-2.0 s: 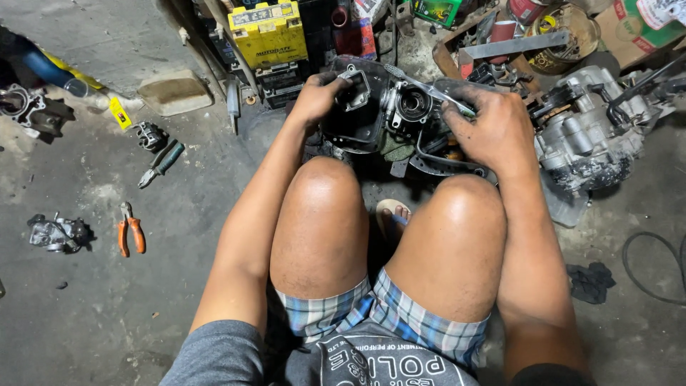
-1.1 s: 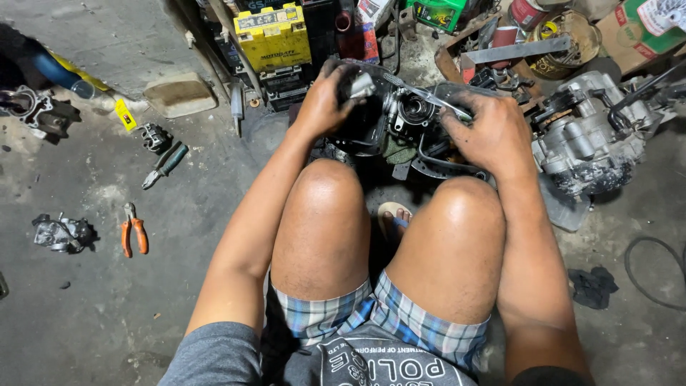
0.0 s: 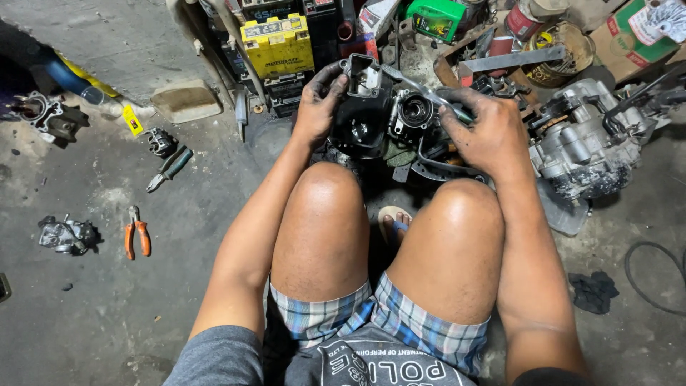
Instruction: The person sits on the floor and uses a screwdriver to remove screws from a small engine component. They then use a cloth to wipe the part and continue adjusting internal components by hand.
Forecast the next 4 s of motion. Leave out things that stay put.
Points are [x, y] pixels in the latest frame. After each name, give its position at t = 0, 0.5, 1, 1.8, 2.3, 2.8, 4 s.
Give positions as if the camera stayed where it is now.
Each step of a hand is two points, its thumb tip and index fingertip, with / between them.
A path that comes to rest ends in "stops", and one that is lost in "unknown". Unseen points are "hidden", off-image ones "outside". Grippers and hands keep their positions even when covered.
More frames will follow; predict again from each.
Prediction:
metal carburetor float bowl: [362, 76] [367, 79] [363, 78] [371, 85] [374, 87] [359, 77] [368, 76]
thin green-handled tool: [427, 93] [423, 108] [425, 93] [413, 107] [413, 107] [408, 99] [416, 115]
left hand: [345, 78]/[346, 64] [351, 81]/[352, 68] [342, 75]/[344, 66] [359, 84]/[361, 68] [362, 87]/[363, 75] [348, 82]/[342, 62] [349, 80]/[341, 53]
right hand: [442, 108]/[448, 93] [431, 118]/[438, 105] [439, 109]/[449, 94] [422, 117]/[432, 105] [431, 118]/[432, 108] [425, 114]/[434, 113] [428, 124]/[433, 111]

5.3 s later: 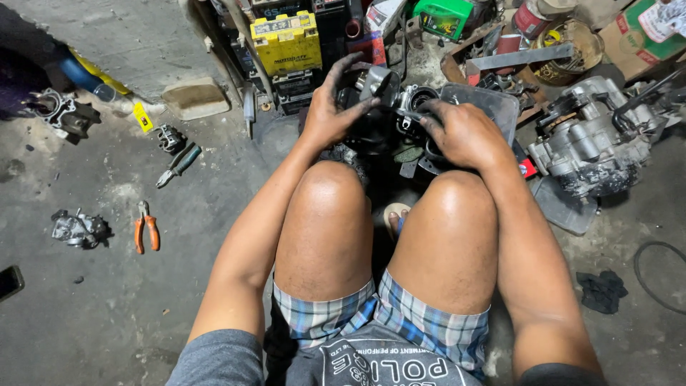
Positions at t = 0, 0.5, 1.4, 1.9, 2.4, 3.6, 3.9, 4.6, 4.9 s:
metal carburetor float bowl: [377, 84] [364, 80] [341, 70] [351, 65] [352, 72] [552, 63] [550, 84] [551, 103] [543, 104]
thin green-handled tool: [409, 115] [421, 91] [443, 80] [393, 121] [373, 138] [401, 120] stops
left hand: [376, 102]/[358, 55] [351, 75]/[347, 57] [336, 68]/[330, 56] [340, 69]/[335, 55] [346, 76]/[341, 61] [483, 64]/[473, 70] [490, 67]/[478, 64] [492, 78]/[489, 63] [503, 54]/[496, 43]
right hand: [423, 121]/[425, 107] [435, 100]/[439, 80] [455, 85]/[458, 70] [417, 129]/[400, 118] [388, 156]/[380, 135] [478, 94]/[507, 48] [490, 115]/[507, 64] [508, 135]/[514, 91] [501, 129]/[507, 90]

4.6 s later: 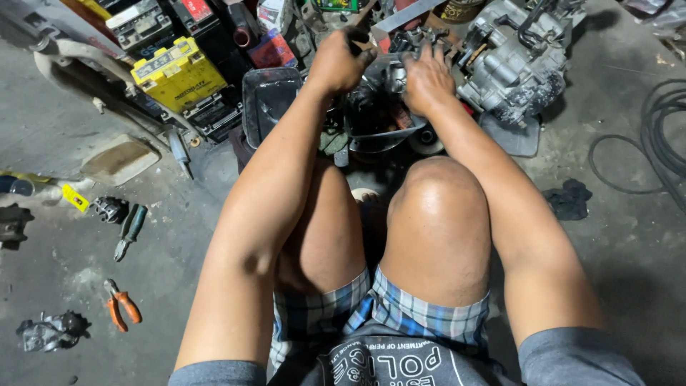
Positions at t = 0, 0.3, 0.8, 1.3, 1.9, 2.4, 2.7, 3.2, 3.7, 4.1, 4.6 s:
metal carburetor float bowl: [396, 77] [392, 79] [376, 81] stops
metal coil spring: hidden hidden hidden hidden [406, 40] [381, 40] [365, 40] [351, 62] [344, 74] [343, 77] [332, 79]
left hand: [375, 52]/[367, 37] [369, 26]/[361, 16] [317, 18]/[314, 15] [305, 22]/[301, 14] [307, 21]/[302, 12] [338, 61]/[326, 30] [344, 76]/[341, 47] [319, 53]/[307, 24] [320, 47]/[314, 27] [317, 45]/[313, 29] [313, 41]/[310, 29]
right hand: [413, 101]/[404, 55] [406, 97]/[398, 56] [378, 94]/[375, 91] [390, 91]/[367, 73] [387, 40]/[397, 46] [367, 50]/[379, 19] [347, 51]/[351, 33] [344, 74]/[345, 42] [346, 85]/[340, 58] [343, 88]/[336, 66] [333, 108]/[328, 28]

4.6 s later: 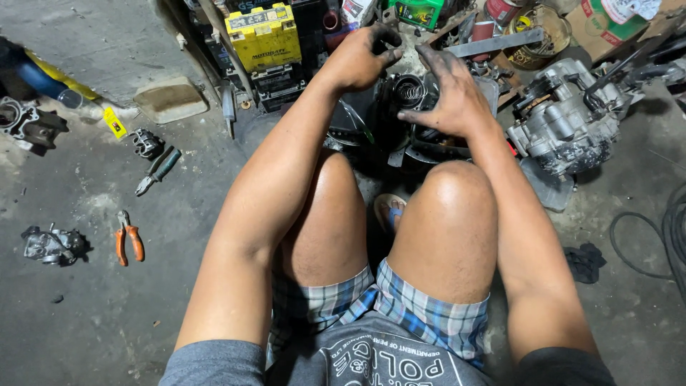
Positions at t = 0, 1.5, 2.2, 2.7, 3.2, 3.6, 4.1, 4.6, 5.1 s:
metal carburetor float bowl: [475, 105] [475, 105] [475, 105] [475, 105] [475, 105] [475, 105] [475, 105] [475, 105] [461, 105]
carburetor body with round opening: [405, 93] [405, 93] [405, 93] [406, 99] [408, 87] [418, 76] [413, 70] [403, 36] [396, 22]
metal coil spring: [409, 91] [409, 94] [484, 67] hidden hidden hidden hidden hidden hidden
left hand: [402, 52]/[400, 39] [400, 54]/[398, 40] [400, 55]/[399, 39] [403, 54]/[403, 43] [401, 53]/[401, 41] [391, 5]/[375, 0] [406, 25]/[409, 19] outside/[403, 14] outside
right hand: [401, 119]/[421, 44] [402, 119]/[406, 66] [460, 56]/[470, 55] [403, 127]/[404, 69] [401, 102]/[412, 57] [426, 54]/[433, 35] [429, 35]/[427, 46] [480, 56]/[510, 55] [460, 106]/[480, 104]

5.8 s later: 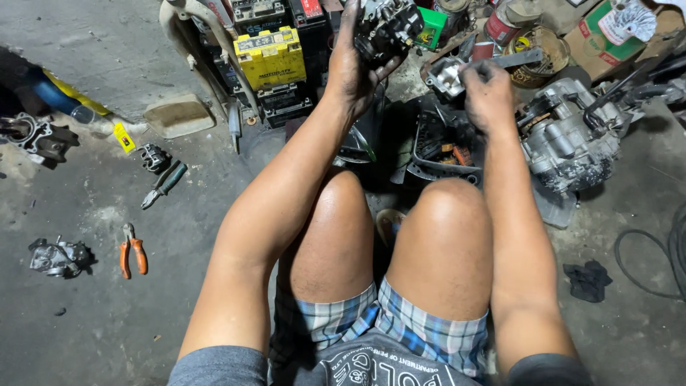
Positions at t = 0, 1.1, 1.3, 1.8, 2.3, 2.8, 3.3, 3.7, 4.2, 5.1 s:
metal carburetor float bowl: [447, 77] [417, 49] [417, 39] [418, 32] [425, 28] [421, 26] [412, 43] [416, 51] [442, 50] [415, 45]
carburetor body with round opening: [388, 30] [377, 20] [380, 20] [386, 18] [387, 28] [385, 25] [384, 30] [389, 34] [384, 27] [387, 25]
left hand: [352, 6]/[365, 0] [355, 4]/[338, 6] [359, 6]/[341, 5] [366, 5]/[353, 8] [353, 6]/outside [350, 2]/[385, 4] [354, 0]/[371, 6] [353, 1]/[368, 6] outside/[364, 6] [358, 1]/[356, 22]
right hand: [462, 67]/[460, 74] [404, 60]/[416, 30] [405, 50]/[414, 31] [398, 46]/[434, 11] [402, 49]/[448, 0] [410, 56]/[446, 2] [411, 74]/[425, 27] [419, 75]/[429, 32] [426, 75]/[473, 27] [418, 68]/[426, 34]

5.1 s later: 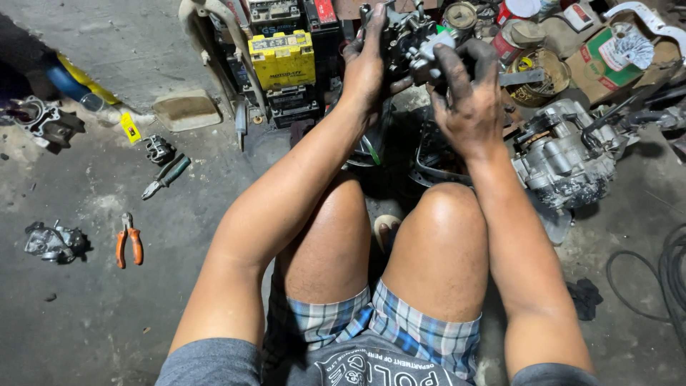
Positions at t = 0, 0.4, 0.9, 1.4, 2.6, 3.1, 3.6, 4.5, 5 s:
metal carburetor float bowl: [431, 58] [422, 55] [421, 56] [432, 41] [439, 48] [440, 39] [461, 52] stops
carburetor body with round opening: [404, 38] [408, 37] [403, 39] [410, 36] [409, 37] [402, 24] [403, 17] [423, 23] [419, 27]
left hand: [379, 13]/[373, 33] [384, 11]/[368, 36] [380, 12]/[399, 23] [384, 15]/[393, 14] [374, 9]/[391, 17] [372, 19]/[379, 5] [375, 12]/outside [391, 20]/outside [430, 40]/[395, 13]
right hand: [429, 80]/[440, 48] [428, 85]/[430, 41] [422, 81]/[442, 42] [432, 70]/[459, 37] [431, 76]/[444, 39] [427, 70]/[467, 32] [450, 72]/[480, 34] [425, 65]/[469, 32] [431, 68]/[475, 39]

